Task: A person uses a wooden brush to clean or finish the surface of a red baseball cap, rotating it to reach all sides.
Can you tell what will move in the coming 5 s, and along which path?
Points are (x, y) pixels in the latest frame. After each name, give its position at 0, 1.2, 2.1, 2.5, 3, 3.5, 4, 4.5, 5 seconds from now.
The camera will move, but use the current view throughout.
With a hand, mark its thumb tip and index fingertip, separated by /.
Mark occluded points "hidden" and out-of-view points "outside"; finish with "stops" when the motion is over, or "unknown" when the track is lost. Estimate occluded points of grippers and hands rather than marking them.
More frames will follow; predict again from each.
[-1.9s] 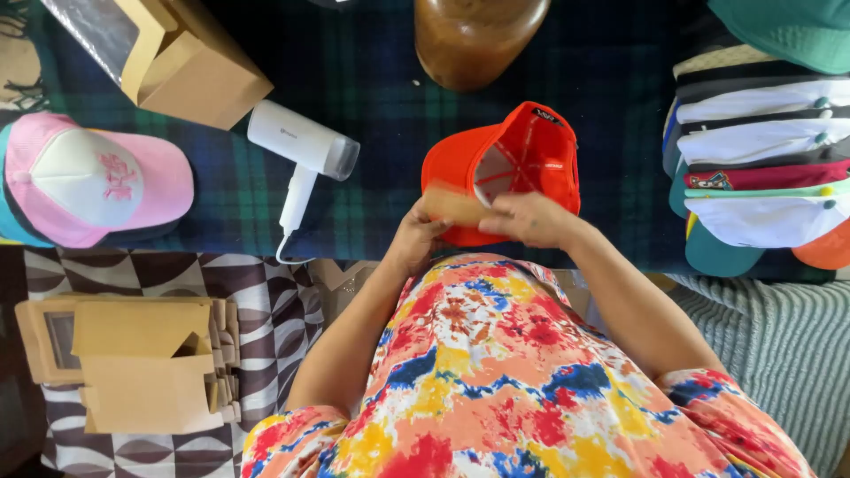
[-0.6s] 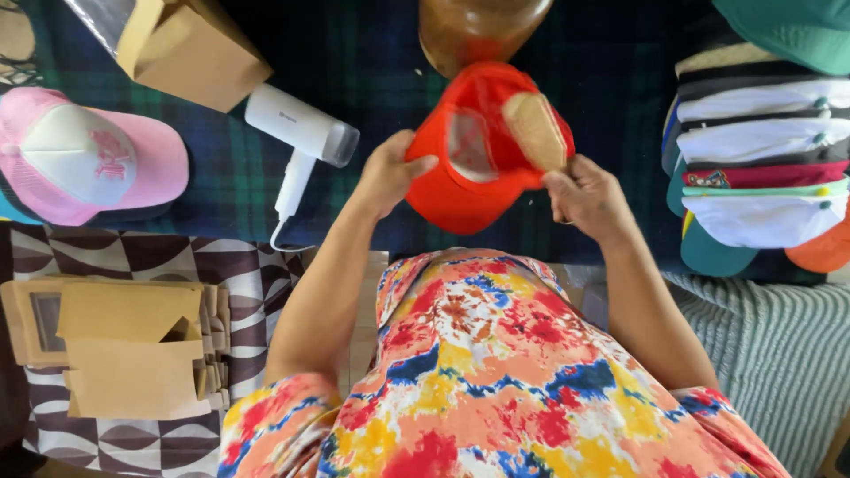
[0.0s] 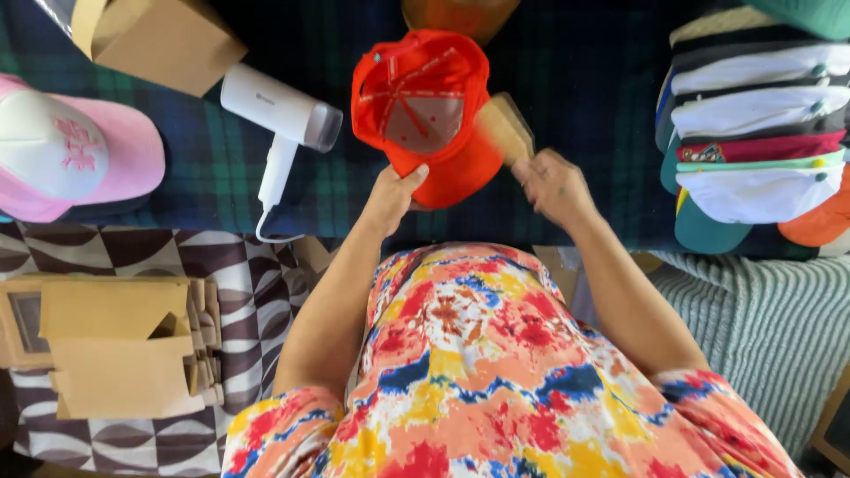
red baseball cap: (428, 117) (438, 118) (455, 122) (457, 118) (452, 116) (456, 119) stops
wooden brush: (509, 134) (536, 156) (514, 155) (478, 201) (535, 165) (540, 134) (477, 210) (516, 162) (547, 126)
left hand: (429, 165)/(426, 160) (434, 163)/(429, 156) (439, 165)/(438, 164) (437, 155)/(439, 158) (439, 152)/(438, 154) (443, 159)/(443, 161) (447, 155)/(448, 156) (443, 155)/(443, 156) (446, 165)/(443, 162)
right hand: (519, 169)/(529, 182) (538, 185)/(552, 202) (525, 184)/(542, 188) (496, 215)/(512, 215) (543, 192)/(563, 198) (543, 164)/(559, 178) (494, 223)/(515, 220) (524, 187)/(543, 192) (548, 159)/(564, 169)

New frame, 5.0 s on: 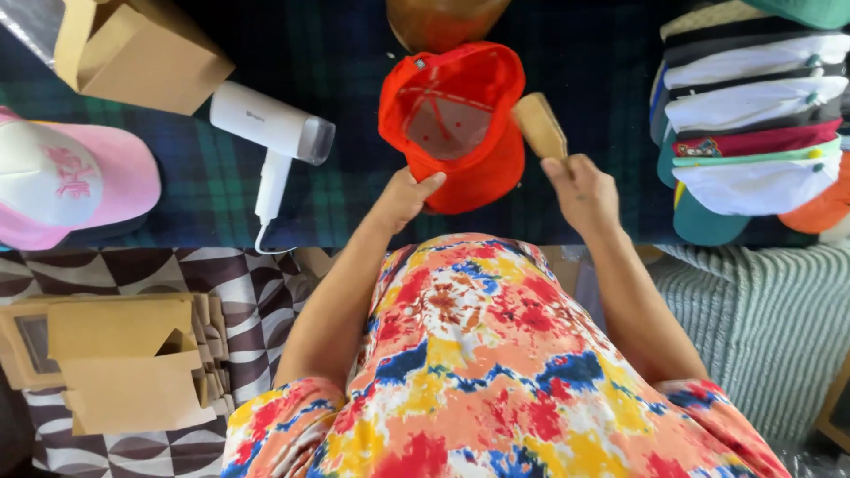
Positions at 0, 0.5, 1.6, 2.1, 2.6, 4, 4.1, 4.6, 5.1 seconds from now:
red baseball cap: (454, 125) (467, 132) (484, 138) (482, 142) (461, 135) (488, 136) (485, 128) (486, 137) (453, 140)
wooden brush: (543, 131) (466, 148) (460, 163) (469, 146) (484, 148) (480, 142) (449, 157) (477, 146) (484, 157)
left hand: (444, 175)/(441, 171) (450, 187)/(443, 176) (450, 183)/(438, 172) (450, 189)/(440, 178) (438, 184)/(432, 175) (443, 185)/(443, 177) (443, 181)/(444, 174) (438, 186)/(436, 186) (412, 168)/(409, 163)
right hand: (546, 165)/(563, 173) (492, 167)/(491, 151) (486, 195)/(477, 170) (483, 168)/(478, 142) (506, 172)/(505, 159) (494, 160)/(490, 144) (467, 184)/(466, 164) (492, 179)/(494, 170) (506, 185)/(507, 171)

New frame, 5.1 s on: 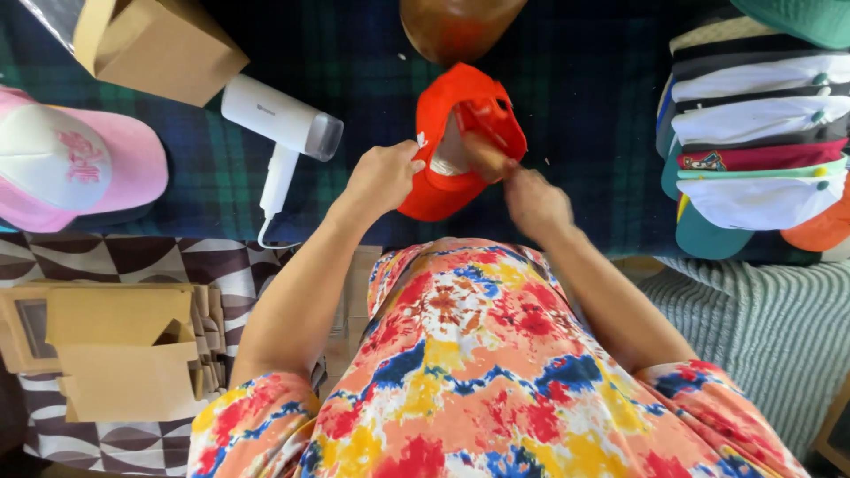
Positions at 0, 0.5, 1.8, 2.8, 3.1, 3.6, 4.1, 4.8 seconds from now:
red baseball cap: (460, 139) (484, 131) (474, 136) (472, 135) (469, 136) (483, 138) (477, 144) (473, 147)
wooden brush: (489, 158) (528, 137) (483, 158) (523, 156) (532, 161) (468, 176) (519, 148) (488, 160)
left hand: (418, 165)/(414, 160) (444, 192)/(435, 176) (417, 175)/(407, 162) (417, 167)/(401, 154) (414, 167)/(403, 153) (430, 183)/(419, 167) (418, 184)/(408, 169) (427, 198)/(420, 191)
right hand: (510, 187)/(512, 174) (531, 169)/(532, 165) (494, 189)/(509, 196) (523, 187)/(534, 197) (532, 193)/(549, 198) (481, 201)/(498, 203) (522, 180)/(527, 189) (497, 192)/(502, 204)

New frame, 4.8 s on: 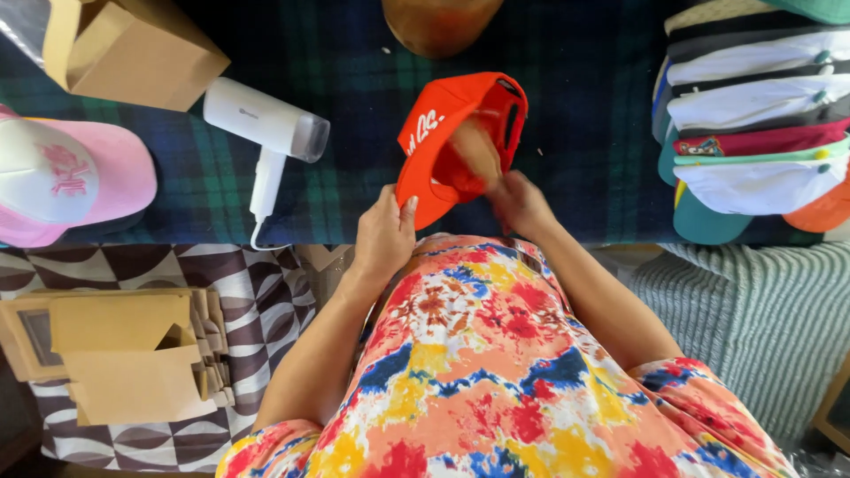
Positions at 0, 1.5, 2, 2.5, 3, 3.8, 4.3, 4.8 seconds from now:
red baseball cap: (460, 143) (462, 133) (466, 135) (459, 133) (460, 135) (461, 125) (473, 101) (473, 108)
wooden brush: (478, 154) (459, 176) (503, 132) (479, 144) (485, 154) (510, 131) (462, 135) (469, 128)
left hand: (414, 198)/(408, 191) (408, 176)/(397, 162) (404, 180)/(388, 166) (404, 178)/(395, 166) (405, 178)/(397, 163) (420, 158)/(401, 138) (439, 82)/(432, 74) (445, 85)/(428, 93)
right hand: (488, 186)/(494, 198) (481, 201)/(487, 195) (497, 151)/(508, 168) (503, 183)/(502, 179) (493, 190)/(505, 191) (513, 153)/(510, 172) (475, 167)/(483, 157) (482, 161)/(499, 163)

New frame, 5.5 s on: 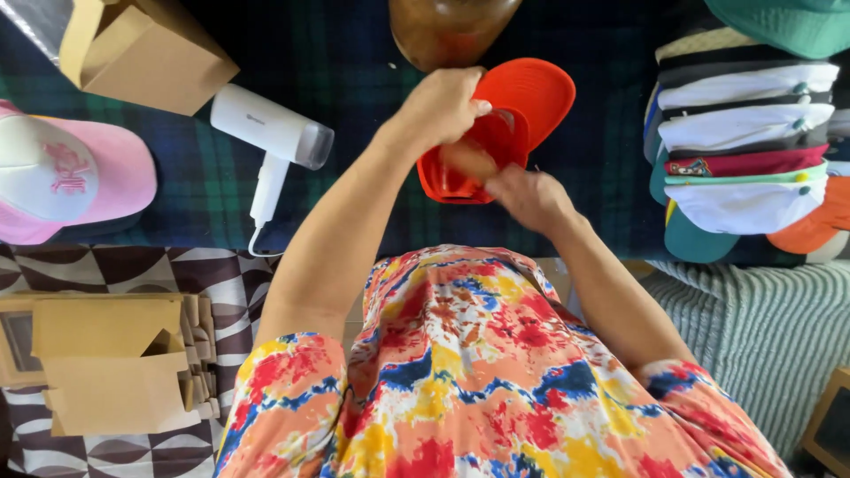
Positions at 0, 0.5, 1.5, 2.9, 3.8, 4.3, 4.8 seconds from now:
wooden brush: (471, 163) (458, 193) (498, 137) (496, 146) (492, 133) (449, 187) (495, 182)
right hand: (506, 192)/(490, 182) (479, 212)/(485, 191) (515, 178)/(506, 163) (512, 187)/(504, 175) (500, 154)/(509, 159) (463, 204)/(476, 195) (511, 209)/(524, 210)

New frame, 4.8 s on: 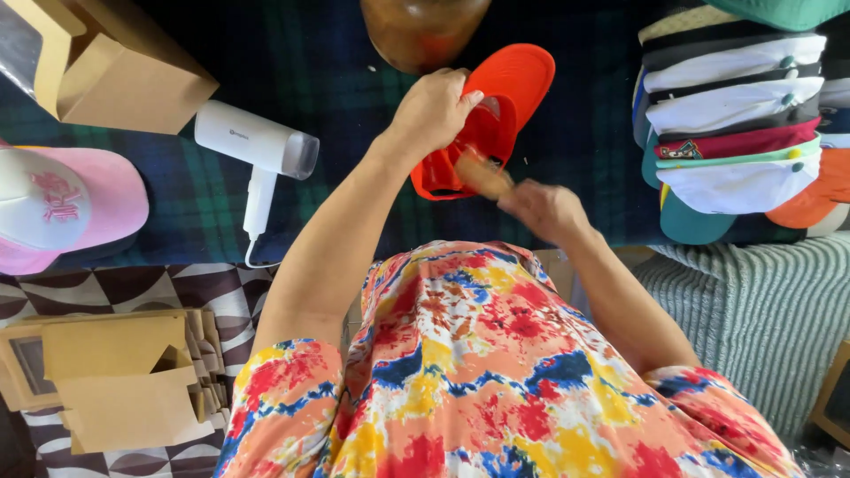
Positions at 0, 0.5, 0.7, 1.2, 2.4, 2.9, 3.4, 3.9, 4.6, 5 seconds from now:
red baseball cap: (485, 123) (481, 132) (477, 126) (481, 125) (476, 116) (479, 114) (479, 124) (469, 113) (453, 108) (428, 125)
wooden brush: (486, 178) (446, 199) (467, 152) (493, 140) (491, 131) (458, 147) (446, 195) (472, 131) (461, 191) (463, 146)
left hand: (478, 90)/(466, 99) (478, 97)/(466, 104) (473, 97)/(461, 105) (477, 93)/(464, 101) (467, 84)/(460, 92) (471, 83)/(462, 84) (472, 84)/(457, 96) (440, 86)/(443, 82) (414, 76)/(404, 69) (397, 180)/(394, 173)
right hand: (504, 204)/(518, 203) (464, 214)/(478, 206) (492, 179)/(486, 175) (505, 172)/(517, 174) (501, 157)/(517, 170) (486, 171)/(471, 165) (464, 214)/(479, 194) (487, 156)/(506, 153) (488, 205)/(502, 201) (476, 180)/(487, 175)

